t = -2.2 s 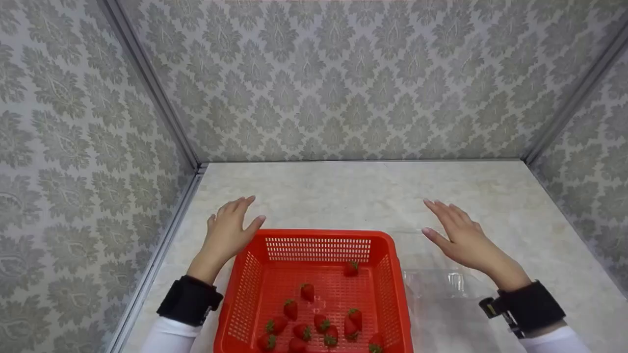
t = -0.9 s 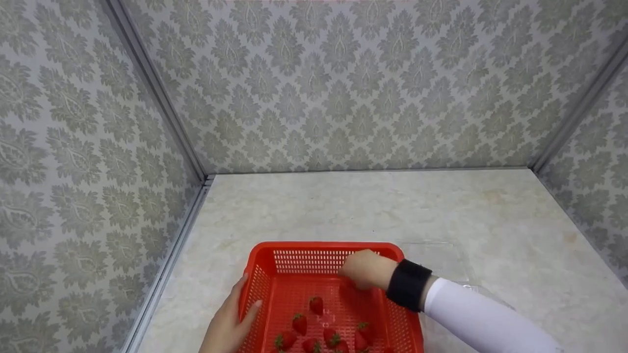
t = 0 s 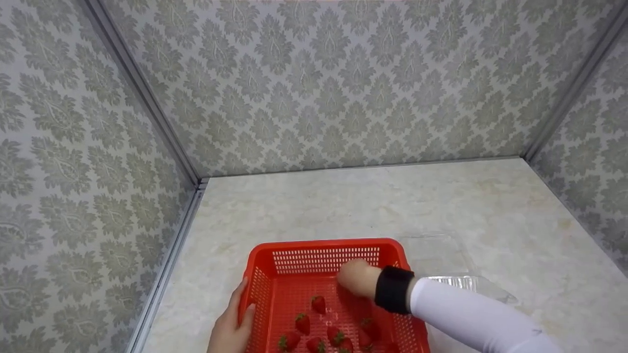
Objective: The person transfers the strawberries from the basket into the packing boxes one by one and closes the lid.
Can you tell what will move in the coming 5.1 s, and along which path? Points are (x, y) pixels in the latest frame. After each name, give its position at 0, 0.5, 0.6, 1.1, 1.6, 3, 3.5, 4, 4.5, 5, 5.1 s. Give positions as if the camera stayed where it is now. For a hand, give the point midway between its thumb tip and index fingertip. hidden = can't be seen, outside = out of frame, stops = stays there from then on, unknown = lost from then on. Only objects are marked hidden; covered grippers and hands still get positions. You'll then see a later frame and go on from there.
red strawberry: hidden (349, 259) (360, 248) (439, 263) (450, 300) (440, 293) stops
red strawberry: (319, 305) (319, 305) (319, 305) (319, 305) (319, 305) (319, 305) (319, 305) (308, 300) (309, 300) (318, 281) (328, 267)
right hand: (348, 280) (348, 260) (356, 249) (429, 265) (440, 301) (399, 253) (312, 273) (306, 302) (307, 301) (311, 282) (319, 274)

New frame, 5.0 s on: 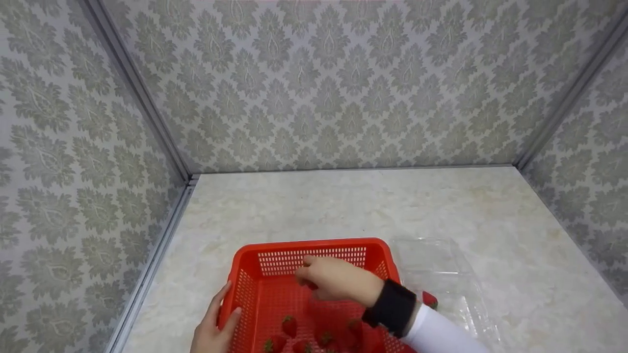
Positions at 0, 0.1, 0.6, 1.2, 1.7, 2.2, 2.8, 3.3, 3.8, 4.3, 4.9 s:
red strawberry: (309, 284) (321, 271) (444, 262) (447, 302) (445, 303) hidden hidden (450, 305) stops
red strawberry: (289, 326) (289, 326) (289, 326) (289, 326) (289, 326) (289, 326) (289, 326) (289, 326) (284, 321) (277, 317) (292, 311)
right hand: (302, 285) (311, 278) (424, 266) (436, 304) (434, 305) (430, 293) (359, 268) (285, 305) (273, 318) (275, 318) (294, 314)

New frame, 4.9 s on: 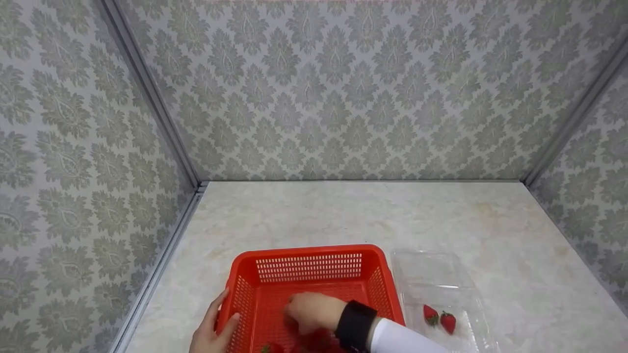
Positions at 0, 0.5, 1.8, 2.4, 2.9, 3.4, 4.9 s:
red strawberry: (290, 320) (329, 288) (458, 305) (465, 331) stops
right hand: (292, 322) (325, 293) (447, 305) (451, 310) (447, 306) (413, 279) (341, 323)

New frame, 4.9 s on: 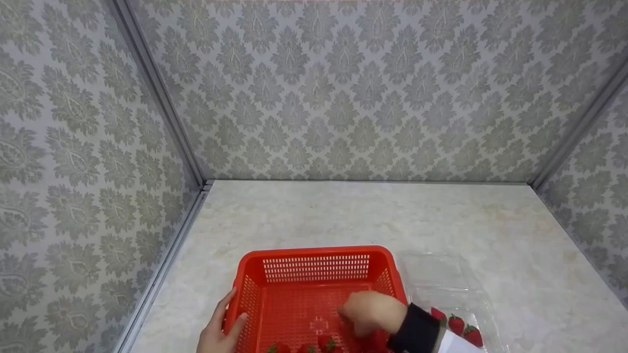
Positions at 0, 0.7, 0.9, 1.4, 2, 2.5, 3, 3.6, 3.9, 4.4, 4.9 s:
red strawberry: hidden hidden hidden (343, 324) (369, 284) (418, 275) (427, 308) (423, 314) stops
right hand: (349, 325) (351, 339) (350, 340) (348, 329) (362, 287) (406, 278) (415, 307) (412, 310) (412, 310) (410, 292) (379, 285)

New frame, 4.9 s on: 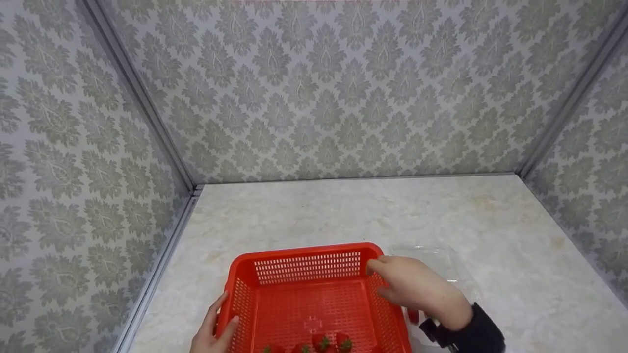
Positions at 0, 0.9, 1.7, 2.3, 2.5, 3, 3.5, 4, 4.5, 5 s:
red strawberry: (321, 341) hidden hidden hidden hidden (310, 330) (339, 290) (376, 266) (417, 278) (426, 313)
right hand: (368, 281) (308, 323) (306, 341) (299, 350) (298, 351) (313, 332) (336, 291) (374, 267) (411, 280) (420, 309)

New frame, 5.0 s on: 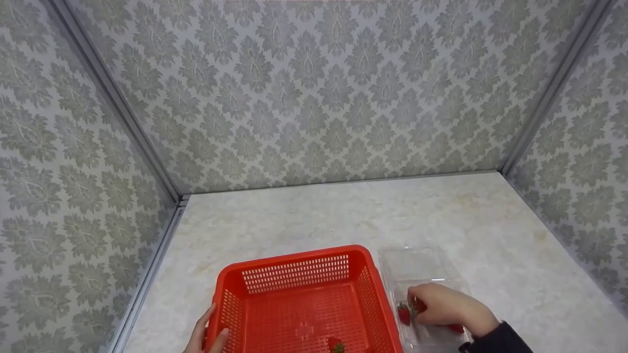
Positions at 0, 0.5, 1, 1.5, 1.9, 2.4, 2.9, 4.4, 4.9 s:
red strawberry: (416, 314) (432, 338) (432, 338) (432, 338) (432, 338) (432, 338) (432, 338) (432, 338) hidden
red strawberry: (336, 345) (336, 345) (336, 345) (336, 345) (336, 345) (336, 345) (336, 345) (321, 338) (326, 313)
right hand: (410, 310) (408, 316) (407, 309) (390, 272) (348, 261) (325, 299) (329, 330) (318, 342) (322, 317)

